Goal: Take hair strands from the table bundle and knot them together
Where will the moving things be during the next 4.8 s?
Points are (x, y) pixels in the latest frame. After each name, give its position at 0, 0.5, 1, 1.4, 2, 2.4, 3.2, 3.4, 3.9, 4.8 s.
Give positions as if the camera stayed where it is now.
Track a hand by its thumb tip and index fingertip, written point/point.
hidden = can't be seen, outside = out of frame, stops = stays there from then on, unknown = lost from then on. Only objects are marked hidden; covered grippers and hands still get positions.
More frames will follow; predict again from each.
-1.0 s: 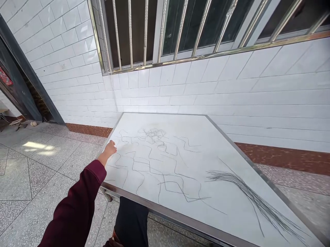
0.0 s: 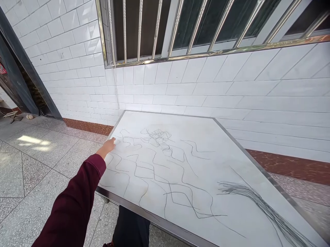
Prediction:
left hand: (117, 144)/(116, 141) (116, 145)/(115, 140) outside (151, 242)/(157, 244) (150, 238)/(155, 243) stops

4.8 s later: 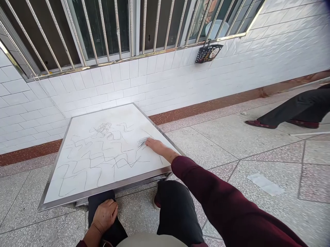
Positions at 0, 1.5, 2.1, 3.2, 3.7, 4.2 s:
thin dark hair strand: hidden hidden (148, 143) (150, 140) (147, 191) (143, 214)
left hand: (116, 206)/(119, 207) (115, 206)/(117, 208) (115, 205)/(118, 207) (117, 206)/(119, 209) (107, 182)/(114, 174) (126, 213)/(130, 196)
right hand: (148, 145)/(147, 145) (154, 148)/(152, 146) (149, 143)/(146, 142) (152, 142)/(149, 138) (151, 191)/(144, 183) (147, 211)/(140, 203)

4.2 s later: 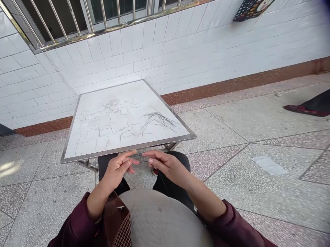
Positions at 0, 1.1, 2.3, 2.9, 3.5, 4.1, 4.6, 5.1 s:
thin dark hair strand: (145, 162) (161, 178) (160, 187) (161, 187) (135, 154) (133, 155) (131, 156) (128, 155)
left hand: (132, 160)/(136, 151) (130, 158)/(133, 148) (129, 154)/(140, 141) (123, 157)/(134, 144) (128, 155)/(132, 140) (128, 154)/(132, 141) (126, 151)/(130, 139) (124, 152)/(129, 141)
right hand: (149, 160)/(143, 156) (148, 155)/(144, 155) (145, 153)/(140, 153) (144, 152)/(140, 153) (141, 152)/(137, 153) (136, 156)/(135, 155) (134, 156)/(133, 156) (132, 158)/(129, 155)

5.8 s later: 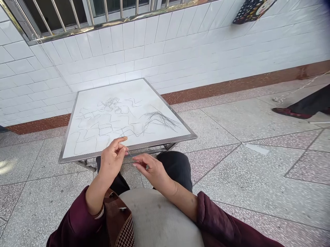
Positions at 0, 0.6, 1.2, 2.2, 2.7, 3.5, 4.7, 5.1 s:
thin dark hair strand: (130, 158) (130, 156) (129, 157) (125, 161) (129, 161) (128, 165) (130, 167) (131, 166)
left hand: (125, 148)/(126, 139) (125, 150)/(127, 141) (125, 151)/(129, 143) (116, 147)/(116, 139) (106, 150)/(106, 146) (127, 154)/(126, 150) (129, 160)/(132, 156) (130, 161)/(134, 156)
right hand: (134, 162)/(133, 159) (134, 160)/(129, 159) (132, 161)/(130, 164) (131, 168)/(130, 174) (136, 159)/(133, 164) (131, 168)/(129, 170) (136, 169)/(134, 172) (138, 169)/(132, 173)

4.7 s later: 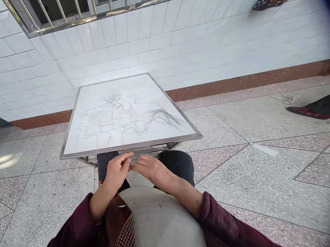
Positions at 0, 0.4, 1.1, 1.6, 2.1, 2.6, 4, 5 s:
thin dark hair strand: (131, 166) (132, 165) (135, 160) (137, 158) (139, 160) (139, 162) (140, 156) (135, 161)
left hand: (130, 159)/(134, 154) (131, 160)/(135, 155) (132, 154)/(131, 150) (137, 155)/(134, 148) (140, 159)/(135, 146) (138, 162)/(136, 147) (125, 153)/(127, 147) (131, 164)/(137, 151)
right hand: (137, 168)/(135, 171) (139, 169)/(132, 173) (140, 159)/(138, 152) (142, 156)/(139, 158) (142, 156)/(140, 158) (140, 160)/(137, 160) (142, 164)/(145, 166) (140, 161)/(133, 165)

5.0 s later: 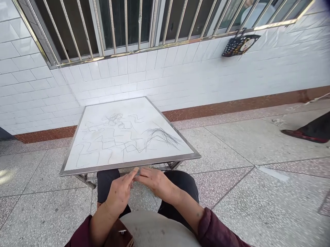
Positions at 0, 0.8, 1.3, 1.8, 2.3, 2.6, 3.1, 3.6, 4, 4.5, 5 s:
thin dark hair strand: (135, 178) (137, 179) (145, 189) (135, 179) (136, 180) (137, 180) (137, 178) (143, 163) (150, 133) (137, 125) (134, 126)
left hand: (131, 182)/(137, 168) (130, 180)/(125, 165) (150, 195)/(149, 187) (130, 180)/(130, 171) (131, 176)/(129, 168) (132, 176)/(129, 168) (133, 175)/(132, 167) (130, 186)/(133, 183) (123, 186)/(127, 181) stops
right hand: (140, 179)/(133, 183) (147, 171)/(141, 171) (138, 172)/(135, 173) (144, 178)/(138, 173) (142, 177)/(140, 177) (141, 176)/(141, 177) (139, 176)/(139, 179) (147, 159)/(147, 161) (153, 130)/(155, 131) (140, 120)/(138, 120) (136, 121)/(135, 122)

